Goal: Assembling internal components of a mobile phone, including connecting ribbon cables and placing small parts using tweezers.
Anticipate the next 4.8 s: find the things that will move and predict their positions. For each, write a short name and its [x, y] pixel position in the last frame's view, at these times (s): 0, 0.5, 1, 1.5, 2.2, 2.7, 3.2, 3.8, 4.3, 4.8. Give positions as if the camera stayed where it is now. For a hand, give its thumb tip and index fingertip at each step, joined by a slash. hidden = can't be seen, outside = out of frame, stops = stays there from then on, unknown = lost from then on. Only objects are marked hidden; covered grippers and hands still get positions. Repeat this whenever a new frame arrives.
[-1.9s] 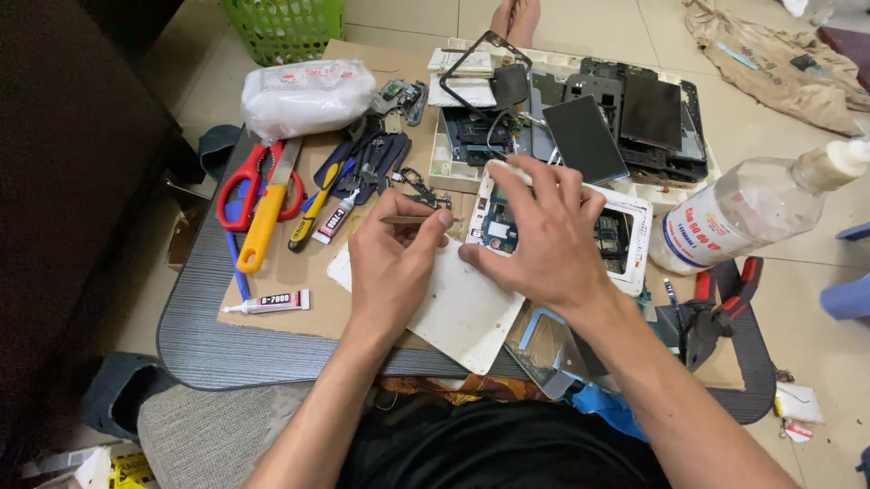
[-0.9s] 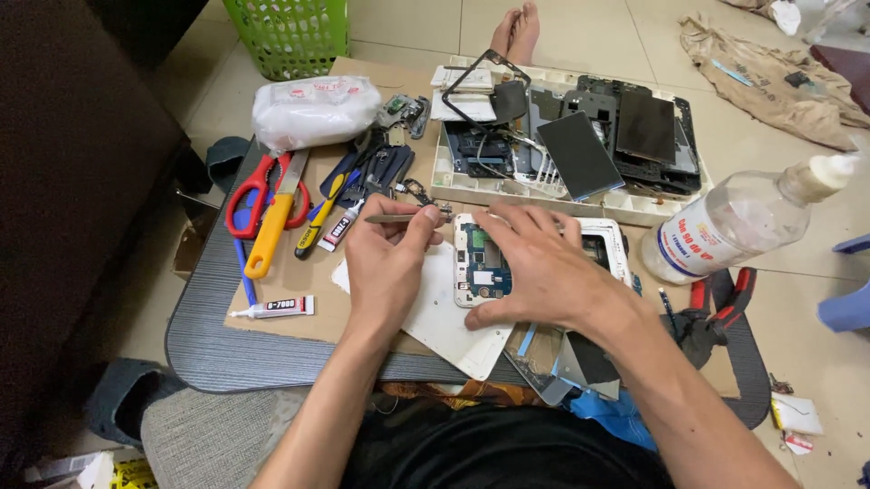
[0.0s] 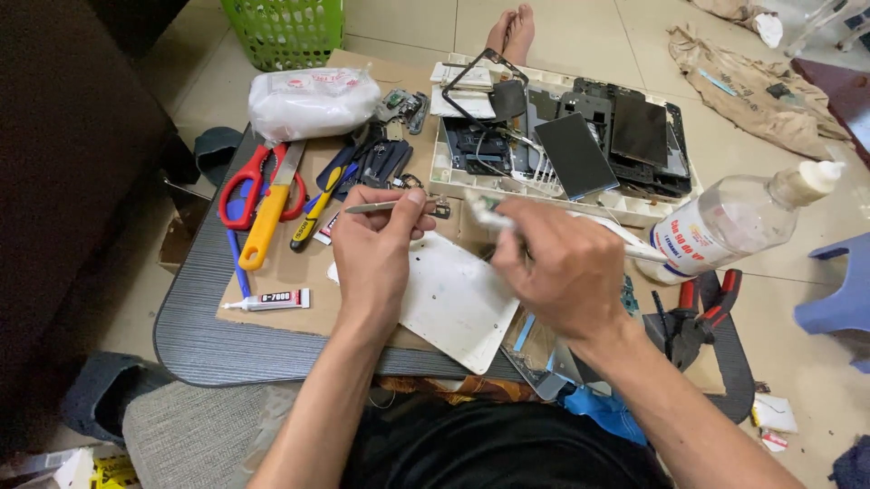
metal tweezers: [387, 205] [426, 225] [436, 217] [452, 213] [423, 219] [429, 219] [433, 220] [428, 222] [413, 219] [424, 235]
left hand: [416, 196]/[410, 200] [459, 211]/[449, 216] [468, 216]/[458, 212] [485, 223]/[477, 218] [446, 207]/[449, 224] [462, 213]/[459, 224] [472, 220]/[468, 224] [466, 221]/[472, 241] [437, 204]/[456, 238] [443, 239]/[440, 233]
right hand: [504, 229]/[503, 212] [516, 252]/[521, 218] [501, 257]/[509, 231] [499, 253]/[511, 227] [494, 256]/[501, 232] [493, 257]/[502, 231] [498, 256]/[505, 230] [493, 257]/[499, 234] [493, 256]/[502, 231] [498, 254]/[505, 231]

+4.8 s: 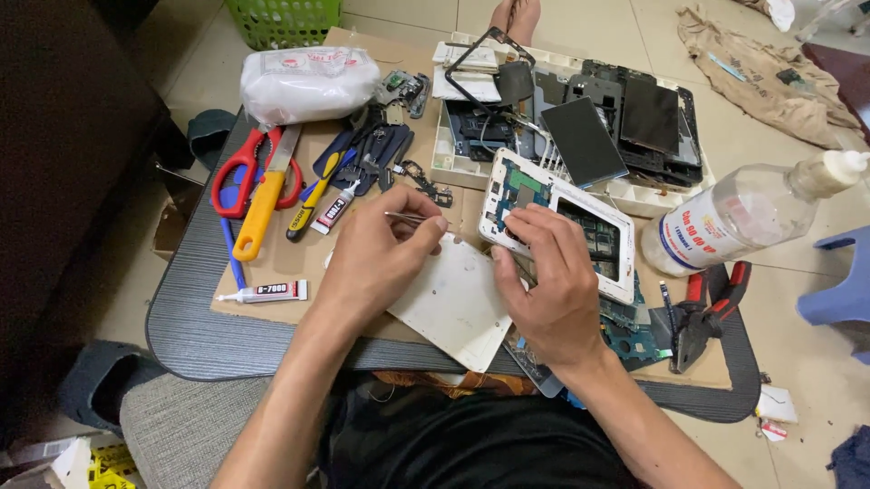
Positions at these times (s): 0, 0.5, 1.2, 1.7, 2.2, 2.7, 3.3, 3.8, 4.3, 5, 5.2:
white tablet frame with circuit board: [559, 225] [562, 234] [559, 239] stops
metal tweezers: [419, 223] [430, 228] [418, 216] [445, 225] [444, 220] [452, 204] [449, 217] [456, 185] [460, 186] [461, 191] [468, 209]
left hand: [439, 227]/[436, 221] [451, 234]/[447, 231] [440, 216]/[434, 219] [470, 227]/[459, 231] [466, 223]/[456, 225] [475, 203]/[467, 208] [470, 207]/[466, 216] [479, 185]/[471, 192] [483, 185]/[473, 192] [479, 185]/[478, 194] [486, 208]/[484, 214]
right hand: [496, 244]/[504, 220] [488, 254]/[496, 234] [480, 259]/[493, 236] [471, 254]/[486, 244] [479, 251]/[494, 246] stops

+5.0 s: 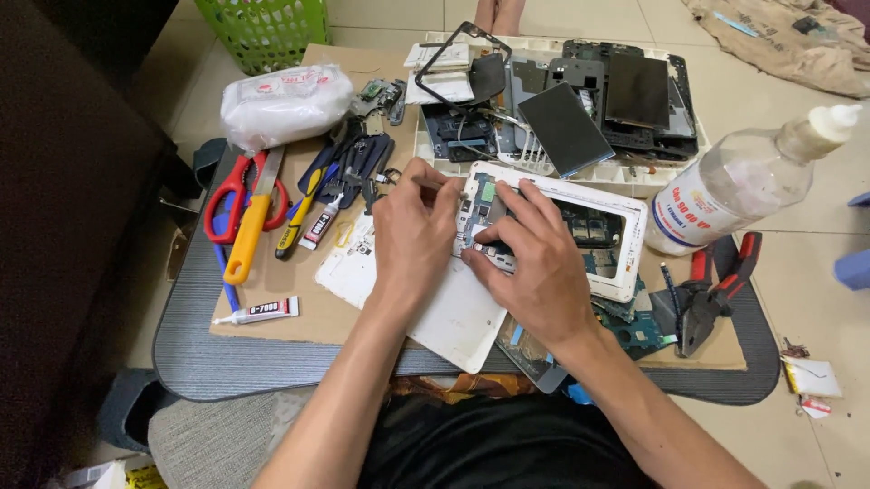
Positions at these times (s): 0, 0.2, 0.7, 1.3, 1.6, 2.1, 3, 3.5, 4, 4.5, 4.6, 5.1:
metal tweezers: [436, 190] [445, 208] [441, 201] [443, 219] [442, 216] [445, 217] [415, 206] [439, 219] [440, 220] [455, 225] [461, 233] [459, 225]
left hand: [454, 183]/[454, 191] [463, 205]/[462, 211] [459, 195]/[460, 203] [463, 215]/[463, 225] [462, 215]/[461, 222] [472, 219]/[468, 225] [437, 195]/[439, 202] [460, 217]/[456, 222] [462, 215]/[461, 223] [469, 220]/[467, 230] [478, 227]/[476, 239] [469, 216]/[470, 233]
right hand: [462, 252]/[480, 241] [461, 253]/[479, 241] [462, 253]/[477, 245] [469, 239]/[486, 235] [478, 234]/[485, 237] [485, 233]/[483, 231] [483, 232]/[490, 205] [468, 248]/[493, 198] stops

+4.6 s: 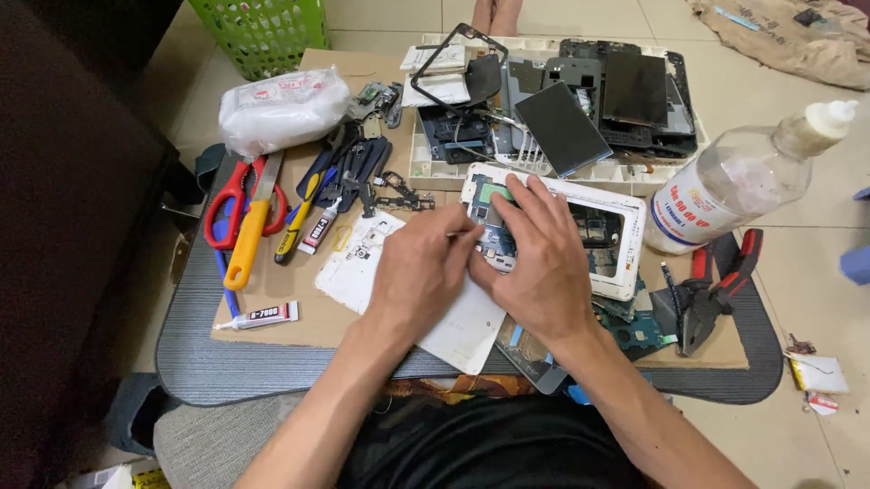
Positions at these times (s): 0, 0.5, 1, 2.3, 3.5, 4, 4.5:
metal tweezers: [459, 234] [457, 226] [453, 220] [433, 201] [436, 195] [435, 185] [437, 192]
left hand: [476, 228]/[474, 239] [466, 217]/[468, 233] [464, 214]/[459, 229] [453, 201]/[448, 206] [454, 196]/[446, 204] [454, 183]/[449, 189] [456, 191]/[448, 196]
right hand: [465, 245]/[491, 198] [463, 245]/[491, 197] [464, 247]/[490, 196] [449, 265]/[495, 178] stops

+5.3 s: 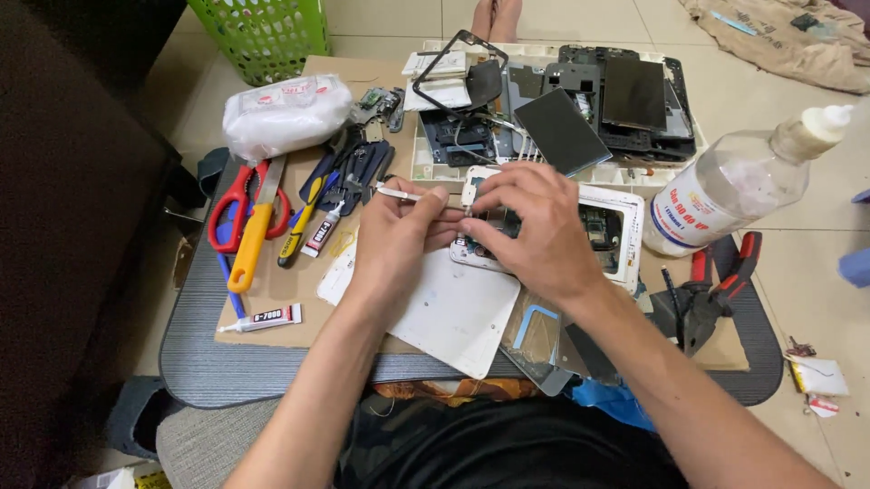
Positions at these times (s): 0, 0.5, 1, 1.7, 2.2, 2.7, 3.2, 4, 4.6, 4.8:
metal tweezers: [419, 198] [421, 199] [427, 205] [421, 187] [432, 192] [434, 191] [434, 182] [430, 186] stops
left hand: [439, 192]/[437, 202] [441, 190]/[439, 198] [452, 196]/[446, 202] [439, 181]/[433, 184] [451, 188]/[448, 192] [450, 188]/[451, 192] [454, 181]/[450, 185] [451, 182]/[448, 190] [445, 177]/[445, 182] [443, 186]/[443, 191]
right hand: [461, 224]/[471, 214] [468, 217]/[470, 213] [471, 216]/[473, 216] [466, 214]/[483, 170] [449, 228]/[481, 171] [450, 230]/[480, 171] [450, 233]/[479, 174] stops

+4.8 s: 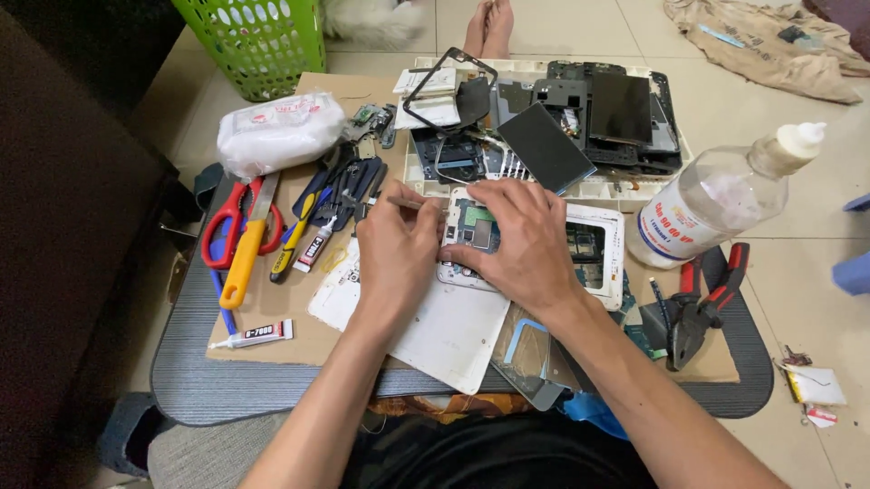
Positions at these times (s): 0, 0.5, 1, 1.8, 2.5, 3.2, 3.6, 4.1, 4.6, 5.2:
metal tweezers: [415, 205] [411, 201] [413, 192] [416, 193] [415, 191] [411, 194] [412, 200] [415, 192] [409, 199] [413, 187]

